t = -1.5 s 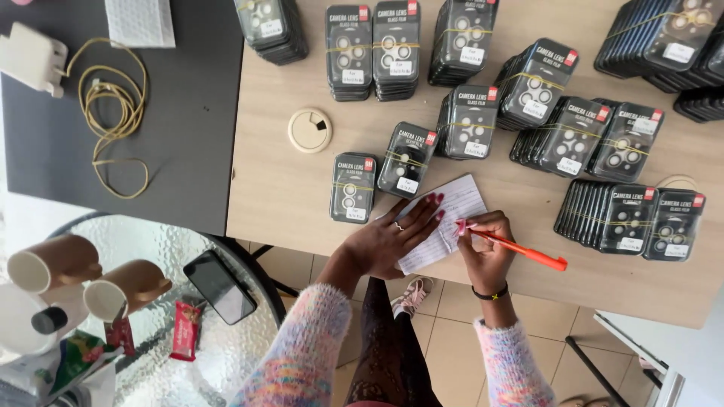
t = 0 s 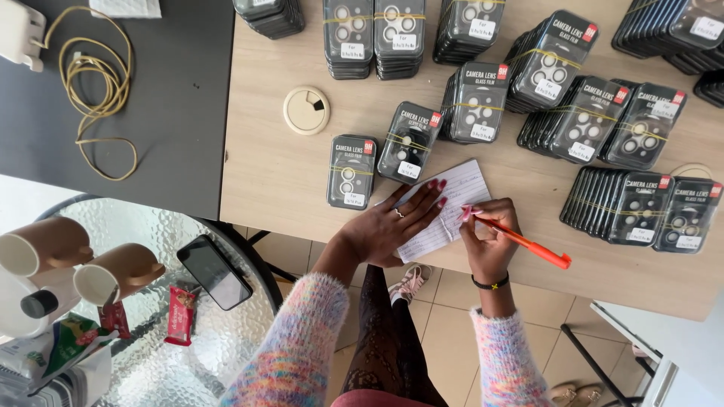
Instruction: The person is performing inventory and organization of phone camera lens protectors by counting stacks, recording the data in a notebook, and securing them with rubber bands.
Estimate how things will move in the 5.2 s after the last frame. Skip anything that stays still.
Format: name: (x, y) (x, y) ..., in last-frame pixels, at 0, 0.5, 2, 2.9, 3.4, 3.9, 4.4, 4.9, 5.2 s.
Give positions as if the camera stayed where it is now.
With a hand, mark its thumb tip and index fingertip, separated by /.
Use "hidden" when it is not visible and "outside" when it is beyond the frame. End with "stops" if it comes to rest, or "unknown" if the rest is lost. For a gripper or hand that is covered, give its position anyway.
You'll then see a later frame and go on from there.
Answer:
orange pen: (525, 242) (527, 242) (679, 322) (591, 327) (535, 338) (549, 332) (556, 329) (563, 319) (567, 317)
rubber-banded bundle of black lens protector packs: (687, 214) (687, 214) (677, 248) (532, 240) stops
left hand: (398, 259)/(442, 206) (399, 259)/(442, 206) (411, 262)/(451, 212) (404, 262)/(448, 211) (409, 257)/(451, 209) (414, 257)/(452, 208) stops
right hand: (466, 211)/(477, 213) (467, 210)/(479, 212) (718, 293)/(723, 274) (588, 290)/(590, 275) (529, 298)/(533, 290) (543, 295)/(545, 285) (553, 292)/(556, 280) (560, 281)/(562, 269) (567, 278)/(568, 266)

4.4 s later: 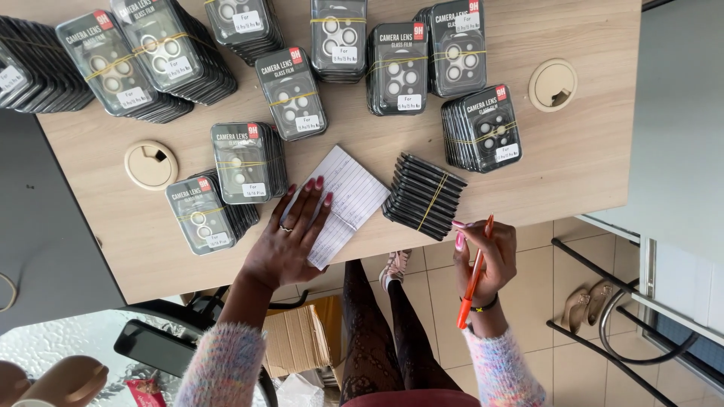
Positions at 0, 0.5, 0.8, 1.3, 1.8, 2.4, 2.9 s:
orange pen: (475, 274) (476, 262) (477, 258) (483, 250) (499, 259) (506, 268) (577, 310)
rubber-banded bundle of black lens protector packs: (424, 196) (424, 196) (424, 196) (424, 196) (424, 196) (480, 218) (524, 159)
right hand: (462, 238)/(459, 225) (461, 225)/(459, 213) (466, 220)/(462, 208) (473, 208)/(470, 195) (469, 232)/(490, 199) (463, 246)/(528, 213) (567, 248)/(568, 217)

